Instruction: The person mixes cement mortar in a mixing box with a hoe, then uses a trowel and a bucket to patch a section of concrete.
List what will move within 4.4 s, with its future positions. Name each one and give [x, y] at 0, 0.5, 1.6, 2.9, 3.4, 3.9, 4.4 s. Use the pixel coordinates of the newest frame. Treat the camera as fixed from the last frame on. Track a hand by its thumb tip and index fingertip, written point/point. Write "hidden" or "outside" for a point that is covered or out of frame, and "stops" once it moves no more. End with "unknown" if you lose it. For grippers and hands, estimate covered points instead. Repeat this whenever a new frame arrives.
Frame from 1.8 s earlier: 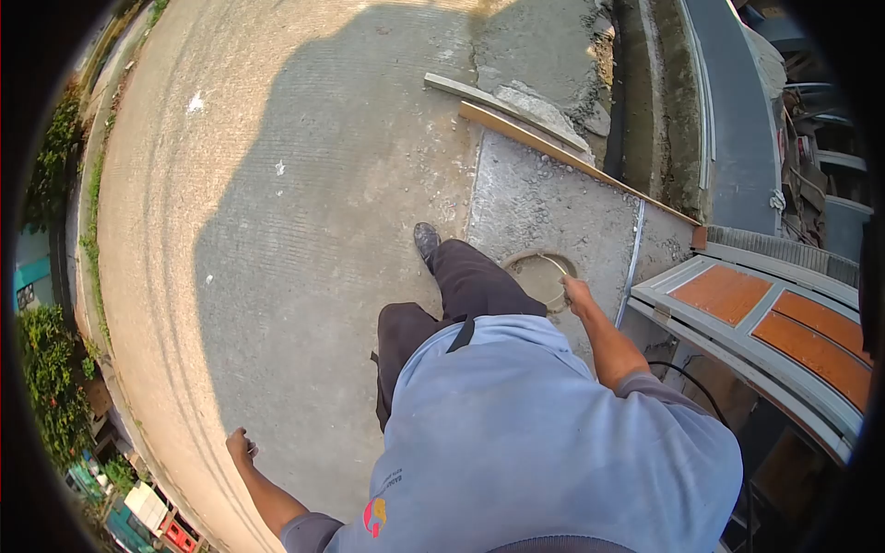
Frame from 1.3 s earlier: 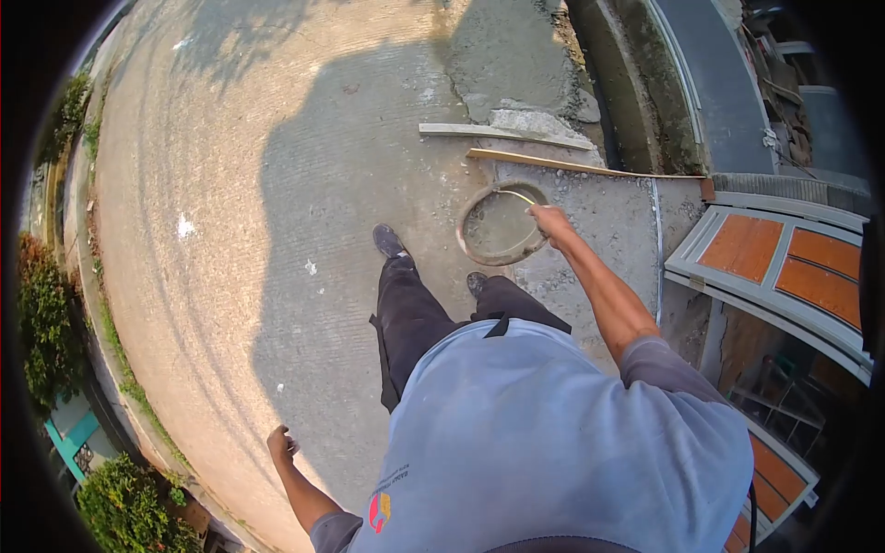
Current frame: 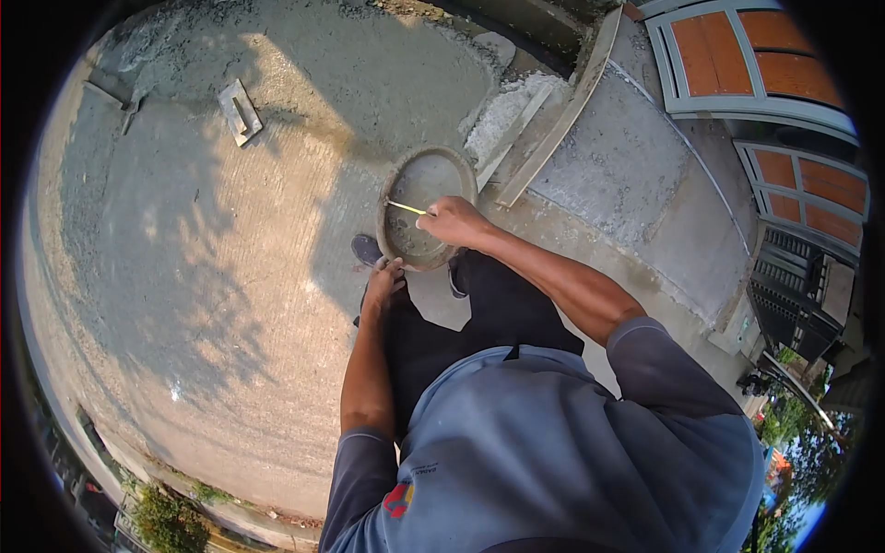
red plastic bucket with yellow handle: [427, 206] [407, 152] [366, 123] [369, 125] [363, 123] [362, 127] [286, 123]
left hand: [398, 259]/[397, 255] [360, 182]/[362, 187] [342, 149]/[347, 148] [344, 140]/[337, 155] [283, 118]/[280, 128] [177, 300]/[182, 310] [169, 318]/[176, 325]
right hand: [423, 220]/[437, 224] [389, 139]/[399, 152] [340, 117]/[346, 127] [448, 142]/[454, 146] [360, 113]/[365, 115] [337, 121]/[348, 125] [252, 104]/[265, 105]

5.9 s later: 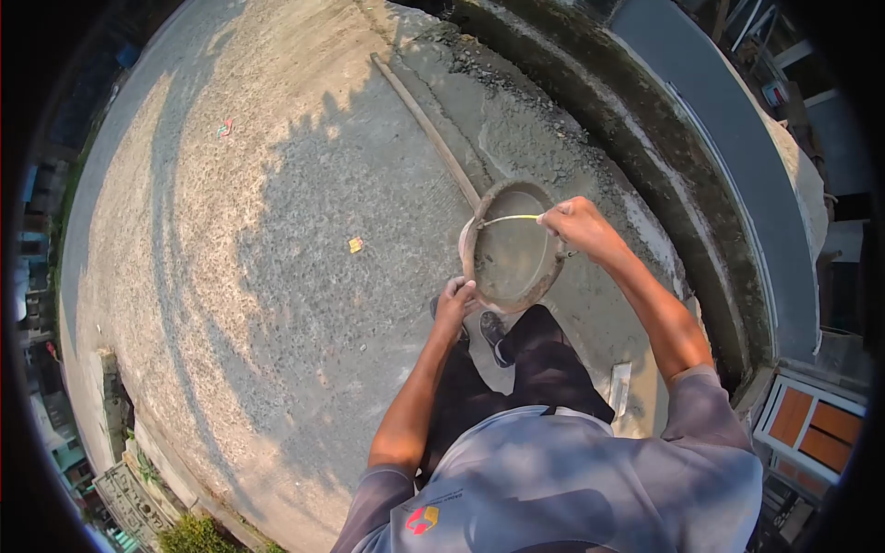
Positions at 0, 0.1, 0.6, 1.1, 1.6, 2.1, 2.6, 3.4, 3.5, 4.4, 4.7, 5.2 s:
red plastic bucket with yellow handle: [512, 246] [494, 213] [456, 115] [461, 104] [462, 88] [459, 81] [453, 81] [429, 60] [428, 56] [467, 77] [474, 90] [480, 95]
left hand: [472, 283]/[473, 279] [453, 249]/[453, 248] [434, 130]/[438, 138] [449, 110]/[455, 116] [454, 83]/[459, 87] [449, 66]/[455, 69] [448, 56]/[453, 59] [439, 38]/[438, 42] [443, 38]/[440, 42] [451, 79]/[448, 81] stops
right hand: [544, 218]/[559, 234] [516, 167]/[531, 183] [451, 68]/[461, 77] [453, 66]/[460, 72] [454, 55]/[460, 60] [452, 51]/[457, 54] [460, 62]/[461, 61] [438, 49]/[439, 53] [439, 50]/[439, 52] [493, 73]/[491, 77] [500, 87]/[498, 89] [507, 92]/[507, 93]

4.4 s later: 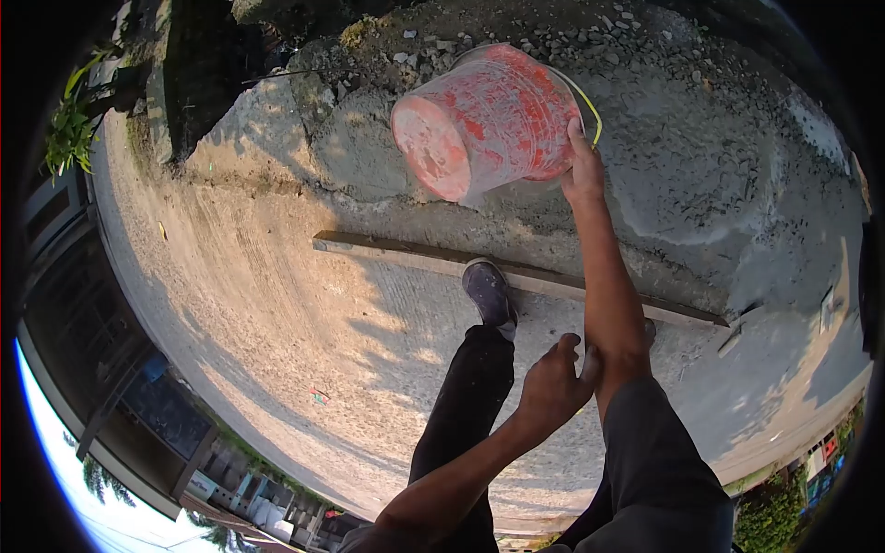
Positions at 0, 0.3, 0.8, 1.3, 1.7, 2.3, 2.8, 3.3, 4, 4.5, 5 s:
red plastic bucket with yellow handle: [487, 122] [521, 126] [552, 134] [611, 133] [630, 129] [225, 225] [287, 162] [193, 234] [241, 296] [306, 316] [308, 325]
left hand: [592, 357]/[578, 343] [594, 358]/[581, 344] [596, 353]/[582, 339] [612, 356]/[597, 343] [609, 374]/[593, 367] [600, 410]/[600, 396] unknown
right hand: [577, 120]/[563, 115] [611, 132]/[596, 122] [647, 146]/[632, 132] [708, 152]/[692, 129] [698, 170]/[685, 156] [270, 148]/[265, 152] [316, 129]/[319, 135] [234, 164]/[241, 175] [273, 325]/[274, 323] [327, 319]/[337, 338] [424, 308]/[433, 304]

